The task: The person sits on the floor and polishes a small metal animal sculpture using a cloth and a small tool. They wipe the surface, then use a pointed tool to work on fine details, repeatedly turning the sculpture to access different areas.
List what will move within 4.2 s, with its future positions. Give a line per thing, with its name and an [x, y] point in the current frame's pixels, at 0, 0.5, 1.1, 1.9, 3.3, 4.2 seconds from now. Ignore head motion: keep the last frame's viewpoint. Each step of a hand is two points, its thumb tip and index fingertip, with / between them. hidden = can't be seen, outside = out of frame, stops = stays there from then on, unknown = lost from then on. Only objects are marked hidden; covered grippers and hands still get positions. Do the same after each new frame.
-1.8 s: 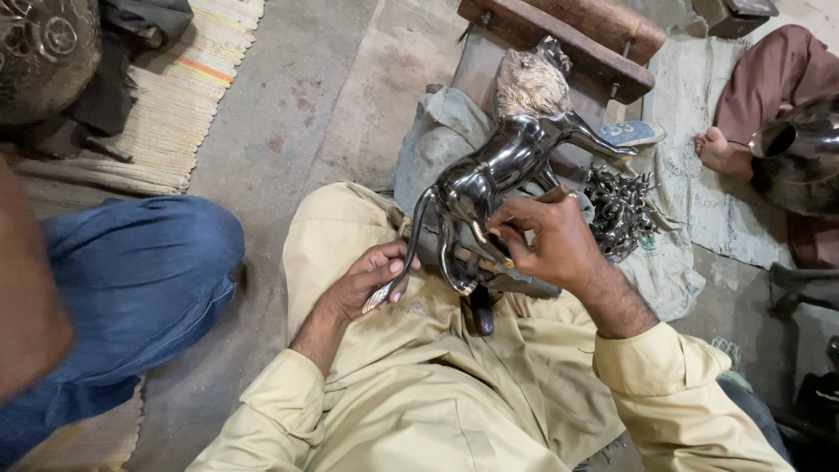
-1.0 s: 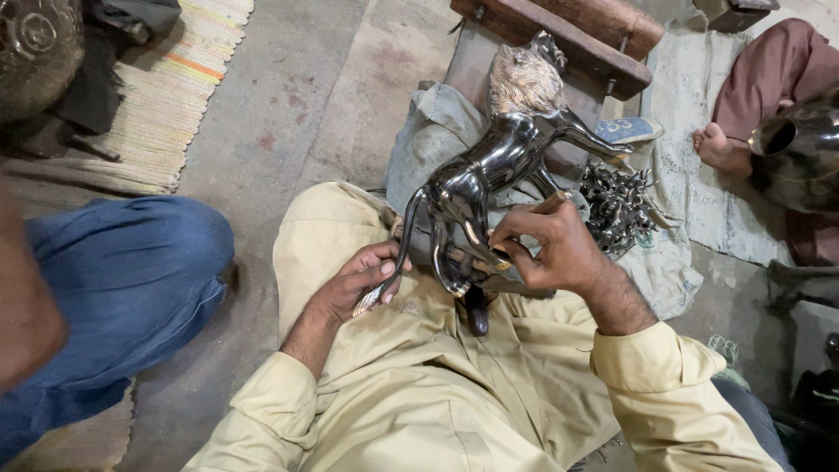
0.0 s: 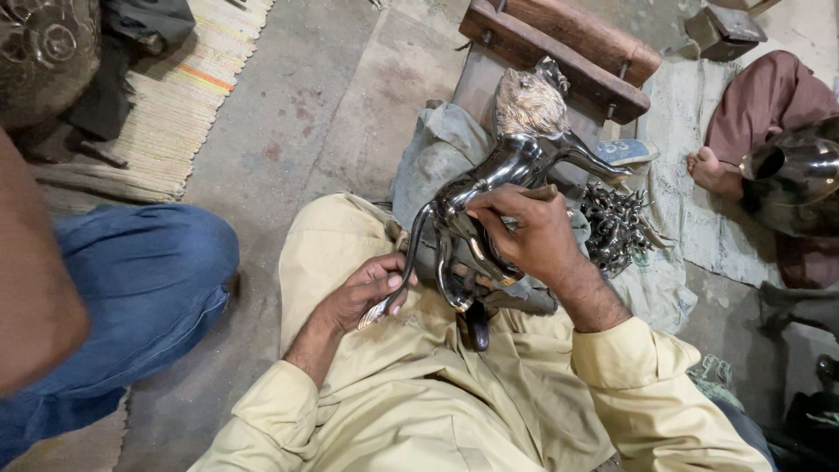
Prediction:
small pointed tool with brown handle: [516, 202] [518, 208] [524, 218] [534, 229] [530, 228] [536, 235]
right hand: [477, 212]/[475, 205] [490, 223]/[483, 218] [495, 232]/[490, 225] [502, 246]/[501, 240] [503, 238]/[501, 234] [513, 258]/[512, 257]

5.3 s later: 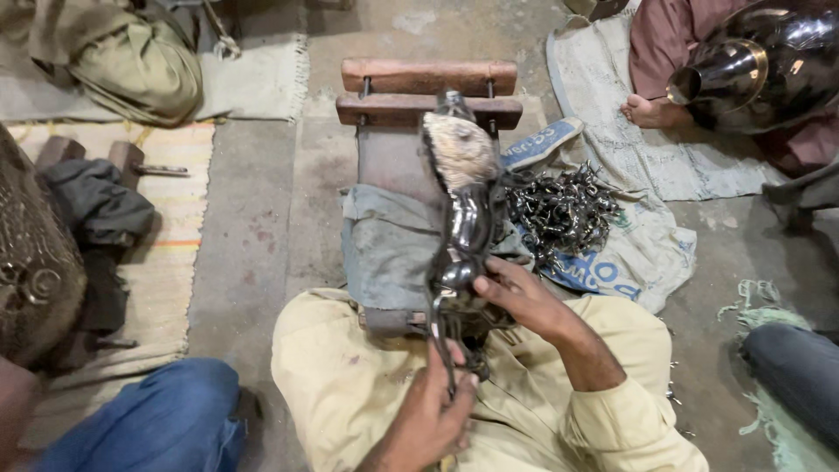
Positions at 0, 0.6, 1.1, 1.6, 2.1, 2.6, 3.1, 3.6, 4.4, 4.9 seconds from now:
dark metal lion sculpture: [468, 223] [516, 228] [384, 306] [415, 275] [429, 268] [424, 270] [424, 269] [423, 270] [414, 261] [399, 239]
small pointed tool with brown handle: hidden hidden hidden hidden [562, 262] [555, 264] [551, 266] [551, 267] [550, 252] [537, 231]
left hand: [472, 385]/[460, 359] [491, 358]/[467, 317] [218, 281]/[248, 253] [269, 265]/[281, 257] [334, 272]/[333, 247] [344, 261]/[341, 247] [340, 259]/[338, 247] [342, 258]/[338, 245] [337, 237]/[329, 223] [340, 198]/[325, 189]
right hand: [480, 285]/[463, 274] [544, 309]/[501, 276] [463, 331]/[426, 306] [473, 269]/[455, 236] [523, 269]/[525, 254] [521, 262]/[524, 253] [519, 274]/[518, 265] [514, 269]/[516, 261] [516, 264]/[518, 253] [502, 238]/[503, 230]

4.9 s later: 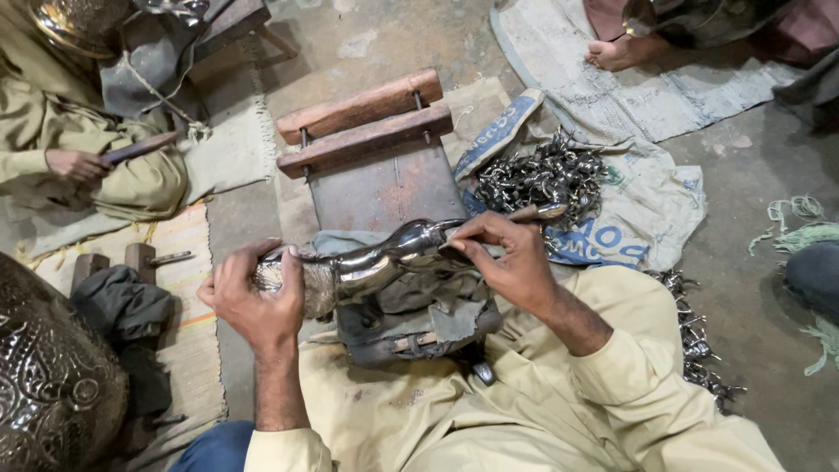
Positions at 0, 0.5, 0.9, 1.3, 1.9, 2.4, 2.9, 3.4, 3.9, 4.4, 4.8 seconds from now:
small pointed tool with brown handle: [490, 227] [478, 216] [478, 216] [482, 217] [486, 220] [486, 221] [495, 226] [517, 237] [533, 251] [480, 220] [468, 214]
left hand: [294, 252]/[278, 248] [294, 252]/[279, 249] [295, 249]/[278, 246] [292, 244]/[278, 243] [290, 239]/[279, 239] [289, 237]/[279, 238] [288, 232]/[277, 233] [288, 230]/[277, 232] [286, 232]/[275, 233] [289, 248]/[276, 246] [288, 250]/[275, 247]
right hand: [458, 243]/[457, 236] [448, 236]/[449, 232] [455, 235]/[450, 231] [460, 238]/[455, 233] [468, 240]/[460, 237] [478, 242]/[467, 238] [486, 245]/[475, 243] [501, 253]/[490, 253] [517, 265]/[506, 263] [450, 238]/[447, 231] [438, 234]/[438, 229]

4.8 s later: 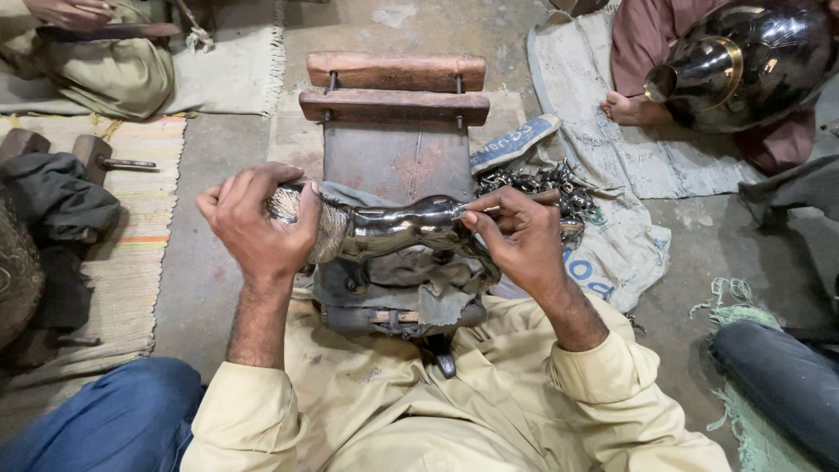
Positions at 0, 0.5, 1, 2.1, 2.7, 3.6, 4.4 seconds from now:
dark metal lion sculpture: [378, 228] [377, 224] [376, 222] [379, 224] [378, 228] [407, 227] [404, 230]
small pointed tool with brown handle: [507, 205] [510, 205] [511, 210] [573, 208] [528, 206] [556, 213] [463, 205]
left hand: [311, 185]/[298, 177] [309, 177]/[297, 171] [309, 173]/[296, 168] [312, 173]/[300, 167] [341, 269]/[308, 265] [390, 264]/[384, 267] [391, 263]/[385, 268]
right hand: [470, 216]/[472, 211] [484, 221]/[475, 214] [486, 224]/[478, 218] [517, 207]/[518, 201] [499, 220]/[512, 218] [521, 218]/[526, 212] [454, 232]/[446, 224]

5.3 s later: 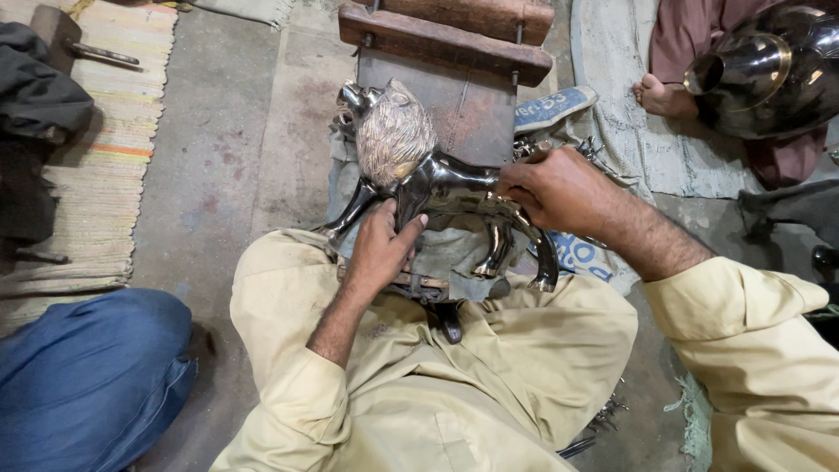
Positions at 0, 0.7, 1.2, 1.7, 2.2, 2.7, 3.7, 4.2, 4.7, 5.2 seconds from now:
small pointed tool with brown handle: [520, 173] [551, 180] [563, 187] [577, 203] [582, 219] [589, 243] [576, 236] [571, 230] [570, 181] [507, 163]
right hand: [511, 197]/[504, 189] [532, 204]/[525, 198] [536, 207]/[533, 201] [549, 222]/[546, 216] [553, 230]/[552, 224] [557, 250]/[555, 242] [557, 263]/[554, 258] [559, 257]/[556, 257] [535, 200]/[533, 193] [492, 189]/[490, 182]

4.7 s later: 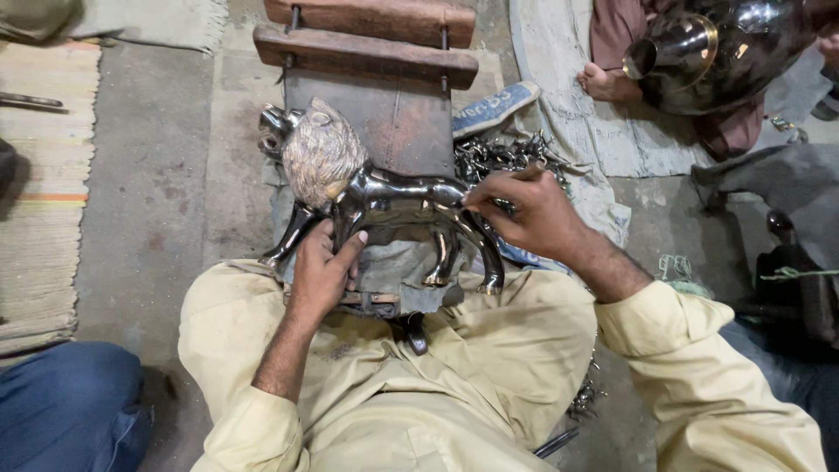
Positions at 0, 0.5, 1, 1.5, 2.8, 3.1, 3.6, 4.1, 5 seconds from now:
small pointed tool with brown handle: [506, 186] [444, 174] [445, 175] [460, 175] [477, 179] [483, 182] [495, 185] [505, 186] [517, 200]
right hand: [476, 209]/[472, 202] [433, 202]/[430, 195] [444, 199]/[435, 195] [457, 204]/[447, 197] [462, 203]/[455, 199] [469, 207]/[461, 202] [474, 210]/[470, 204] [486, 210]/[479, 204] [498, 223]/[493, 219]

